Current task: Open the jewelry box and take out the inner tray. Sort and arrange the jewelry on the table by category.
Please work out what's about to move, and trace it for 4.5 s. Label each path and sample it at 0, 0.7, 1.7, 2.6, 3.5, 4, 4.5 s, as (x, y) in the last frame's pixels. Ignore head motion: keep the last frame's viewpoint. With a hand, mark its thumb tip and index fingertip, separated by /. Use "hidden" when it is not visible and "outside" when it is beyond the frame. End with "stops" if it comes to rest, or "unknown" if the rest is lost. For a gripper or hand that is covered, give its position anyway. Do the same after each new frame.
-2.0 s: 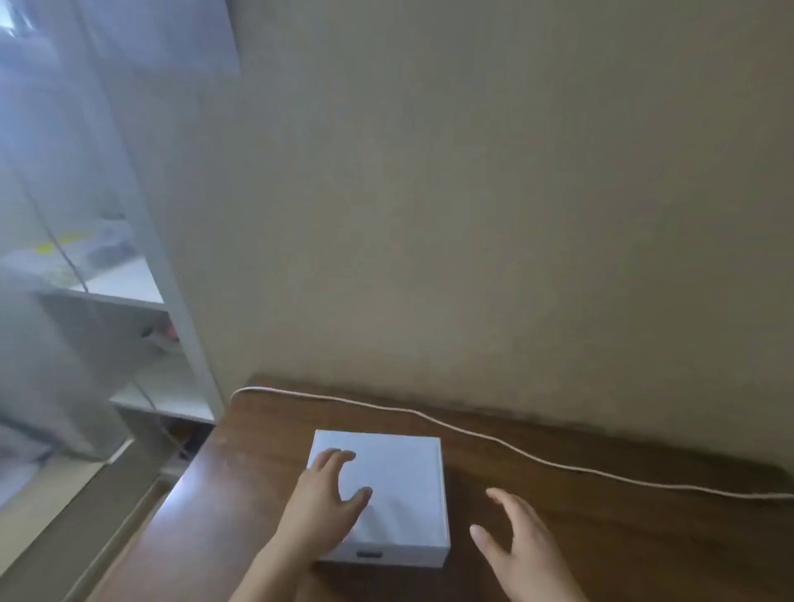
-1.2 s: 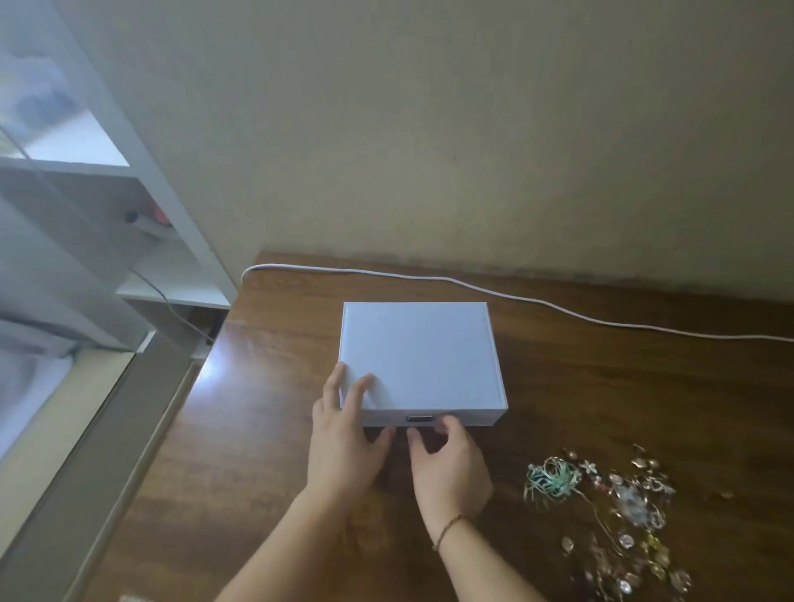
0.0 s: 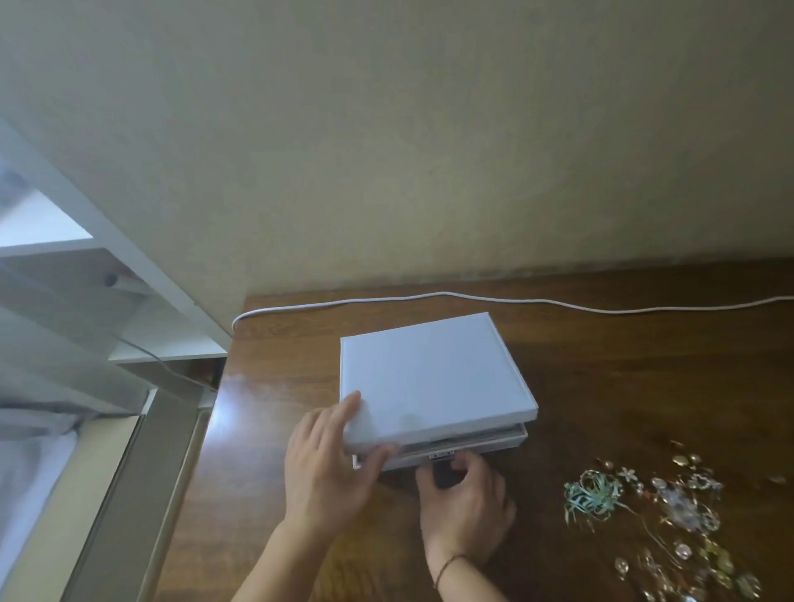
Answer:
white jewelry box: (434, 391) (421, 364) (415, 354) stops
inner jewelry tray: hidden (431, 397) (437, 398) (377, 467) (372, 557) stops
mint green ribbon jewelry: (592, 495) (592, 495) (592, 495) (592, 495) (592, 495) (603, 494) (608, 486)
bunch of earrings with white flowers: (682, 499) (682, 499) (682, 499) (682, 499) (682, 499) (656, 491) (754, 528)
left hand: (391, 443)/(353, 391) (360, 303)/(336, 276) (362, 446)/(358, 435) (290, 474)/(296, 436) (422, 535)/(396, 501) (615, 519)/(602, 468) (591, 489)/(596, 489)
right hand: (416, 473)/(445, 466) (505, 438)/(506, 422) (378, 384)/(398, 375) (311, 468)/(323, 453) (676, 507)/(668, 487) (625, 515)/(604, 481) (718, 520)/(704, 508)

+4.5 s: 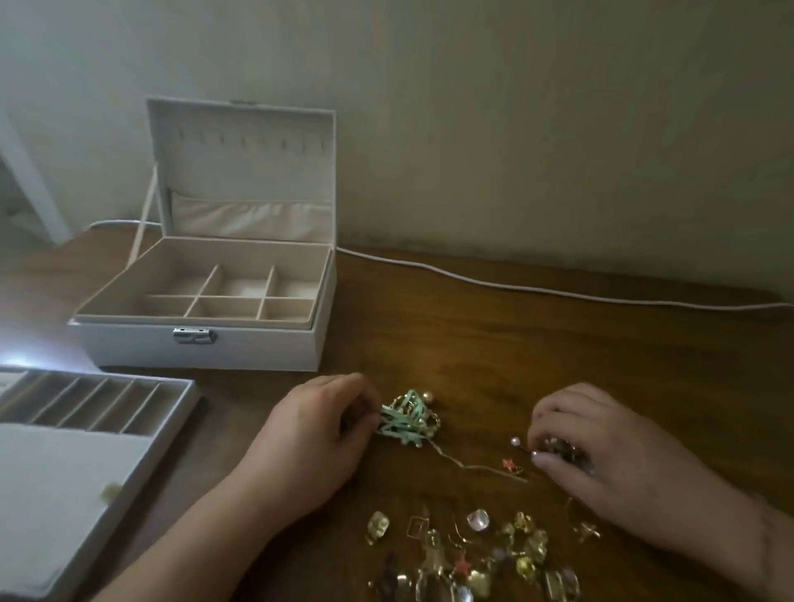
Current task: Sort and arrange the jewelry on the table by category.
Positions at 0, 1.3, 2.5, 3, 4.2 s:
mint green ribbon jewelry: (407, 421) (379, 351) (426, 350) (464, 388) (370, 369)
bunch of earrings with white flowers: (558, 452) (562, 488) (562, 488) (562, 488) hidden
left hand: (380, 416)/(383, 412) (369, 341)/(387, 333) (403, 383)/(414, 372) (402, 384)/(413, 373) (355, 348)/(360, 346)
right hand: (527, 461)/(516, 451) (423, 218)/(422, 250) (478, 241)/(465, 280) (475, 267)/(480, 318) (373, 408)/(369, 356)

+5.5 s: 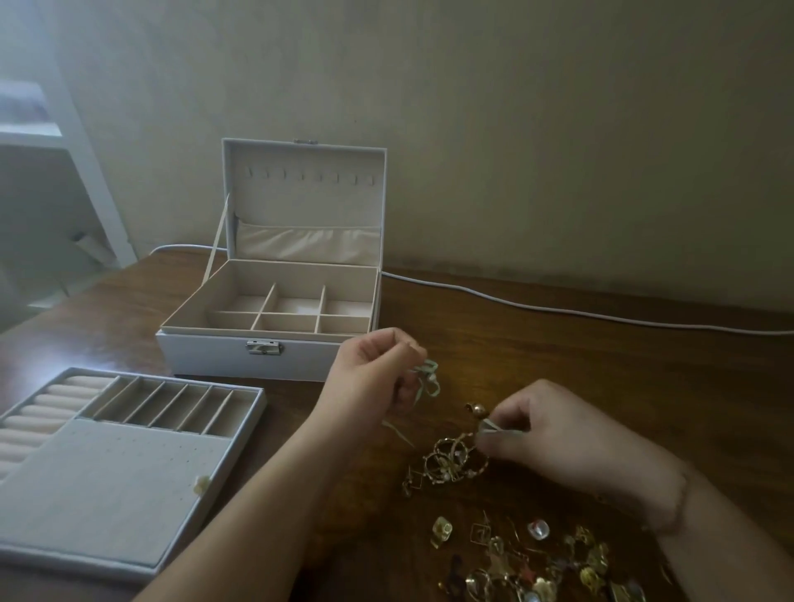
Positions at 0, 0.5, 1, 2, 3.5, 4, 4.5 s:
mint green ribbon jewelry: (427, 377) (470, 370) (467, 338) (420, 408) (456, 340) stops
twisted gold hoop earring: (469, 454) (465, 461) (465, 461) hidden (463, 455) (526, 447) (510, 460)
left hand: (428, 351)/(423, 367) (465, 376)/(465, 348) (426, 322)/(487, 352) (401, 347)/(466, 374) (443, 452)/(450, 424) (448, 437)/(455, 437) (453, 422)/(457, 414)
right hand: (468, 438)/(467, 446) (474, 388)/(447, 357) (474, 329)/(457, 326) (393, 418)/(371, 371) (462, 446)/(442, 421) (514, 444)/(515, 437) (505, 456)/(508, 447)

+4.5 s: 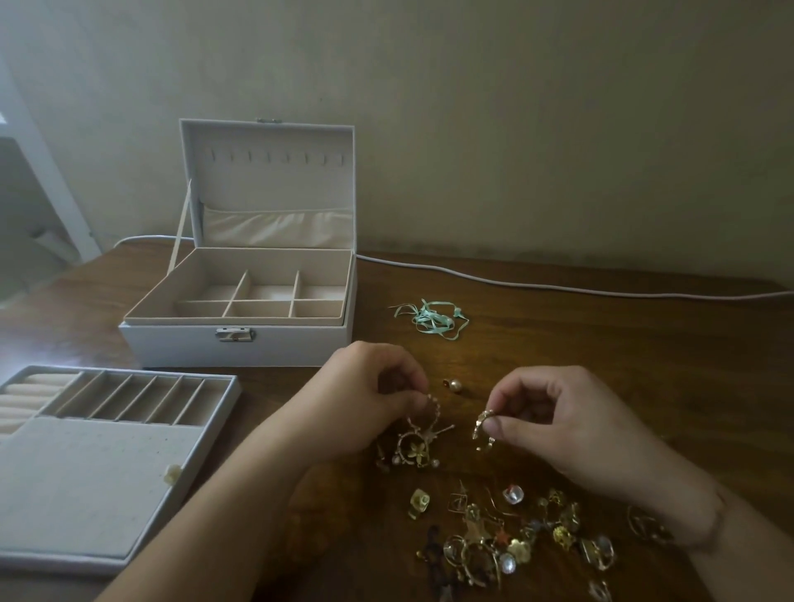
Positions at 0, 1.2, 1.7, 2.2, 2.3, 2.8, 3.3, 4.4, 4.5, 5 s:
twisted gold hoop earring: (483, 429) (514, 325) stops
twisted gold hoop earring: (424, 413) (514, 326) stops
studded gold hoop earring: (412, 448) (412, 448) (412, 448) (417, 451) (416, 452) (460, 408) (459, 418) (445, 406) (445, 406) (423, 379)
gold flower pearl earring: (421, 457) (421, 457) (421, 457) (423, 456) (424, 463) (440, 434) (435, 434) (427, 425) (429, 424) (410, 399)
bunch of earrings with white flowers: hidden (650, 483) (650, 483) (650, 483) (650, 483) (650, 483) (650, 483) (650, 483) (650, 483) (647, 524)
left hand: (428, 397)/(432, 388) (454, 401)/(477, 368) (407, 384)/(425, 373) (420, 452)/(426, 433) (421, 452)/(426, 442) (460, 411)/(470, 396) (452, 408)/(461, 402) (441, 420)/(461, 393) (440, 420)/(462, 391) (414, 387)/(427, 365)
right hand: (479, 426)/(481, 417) (514, 320)/(512, 317) (526, 308)/(524, 297) (470, 434)/(450, 417) (509, 403)/(495, 391) (604, 370)/(590, 363) (661, 432)/(636, 412) (643, 439)/(633, 430) (626, 424)/(607, 397) (588, 479)/(570, 469)

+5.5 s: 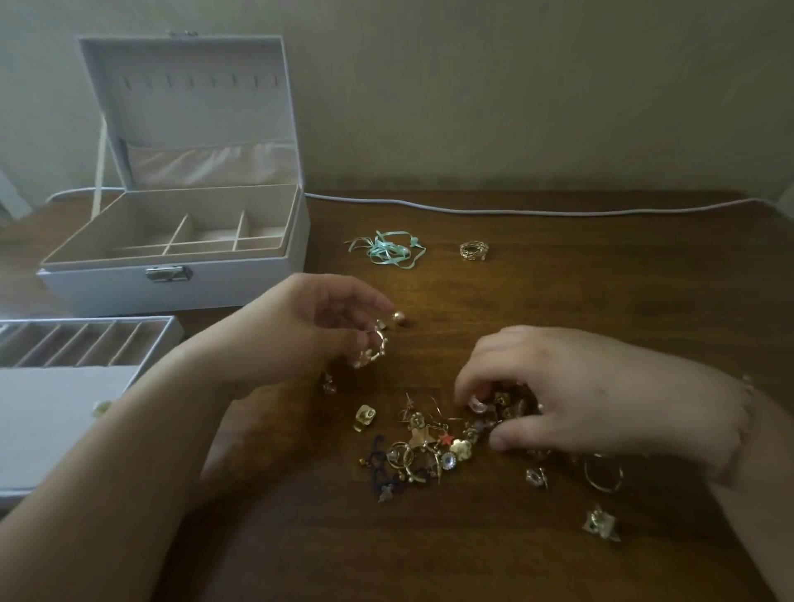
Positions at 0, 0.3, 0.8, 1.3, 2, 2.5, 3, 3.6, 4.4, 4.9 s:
studded gold hoop earring: (373, 341) (355, 349) (416, 356) (436, 346) (574, 305) (583, 312) (591, 317) stops
gold flower pearl earring: (362, 359) (355, 367) hidden hidden hidden (378, 360) stops
bunch of earrings with white flowers: (593, 427) (598, 435) hidden hidden (600, 411) (600, 411) (600, 411) (596, 415) (561, 447) (565, 442)
bunch of assorted gold earrings: (419, 449) (419, 449) (419, 449) (419, 449) (419, 449) (432, 445) (448, 440) (438, 437) stops
left hand: (364, 344)/(395, 316) (356, 368)/(383, 319) (400, 387)/(430, 323) (417, 360)/(429, 312) (384, 359)/(408, 351) unknown
right hand: (471, 445)/(435, 400) (511, 402)/(487, 385) (416, 349)/(415, 346) (433, 332)/(438, 336) (573, 294)/(572, 291) (576, 300)/(586, 302) (572, 290)/(577, 291) (555, 406)/(542, 385) (474, 406)/(466, 405) (453, 388)/(439, 373)

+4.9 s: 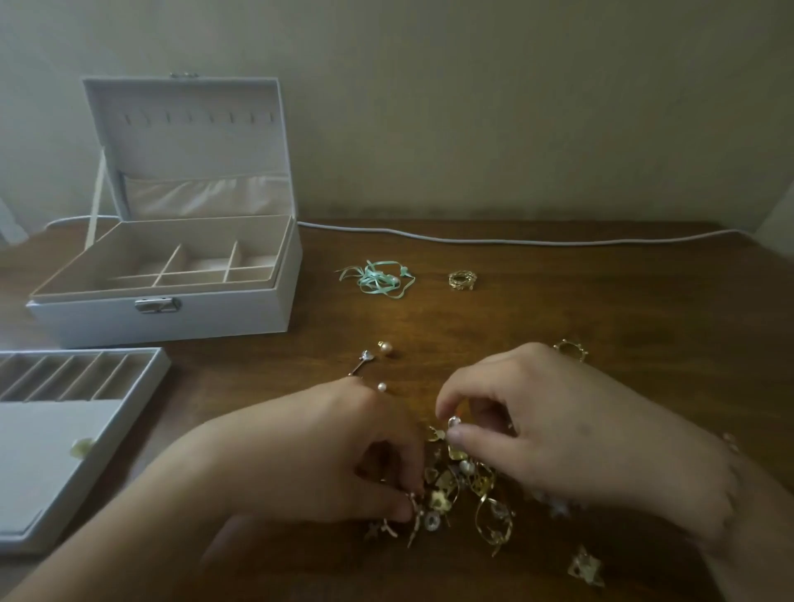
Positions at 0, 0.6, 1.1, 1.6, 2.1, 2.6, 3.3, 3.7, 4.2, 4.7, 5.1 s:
studded gold hoop earring: (569, 350) (569, 350) (569, 350) (541, 329) (504, 282) (513, 282) stops
studded gold hoop earring: (402, 515) (435, 393) (570, 355) (542, 332) (505, 283) (515, 283) stops
gold pearl stud earring: (386, 348) (386, 348) (386, 348) (386, 348) (386, 348) (378, 348) (453, 344) (512, 302) (545, 289) (573, 278) (573, 278)
gold pearl stud earring: (523, 366) (523, 366) (523, 366) (523, 366) (523, 366) (516, 364) (455, 337) (514, 303) (552, 289) (585, 277) (585, 277)
left hand: (421, 510)/(423, 486) (442, 428)/(421, 371) (425, 384)/(421, 372) (422, 379)/(417, 371) (322, 331)/(343, 320) (408, 340)/(406, 308) (453, 353)/(453, 334) (464, 372)/(461, 344) (463, 405)/(468, 379) (355, 332)/(363, 322) (337, 366)/(346, 357)
right hand: (434, 427)/(421, 411) (434, 365)/(434, 382) (566, 317)/(567, 318) (521, 336)/(514, 322) (499, 283)/(502, 274) (494, 360)/(489, 351) (451, 383)/(438, 318) (510, 306)/(495, 302) (574, 271)/(575, 278) (608, 240)/(595, 238) (390, 359)/(360, 333)

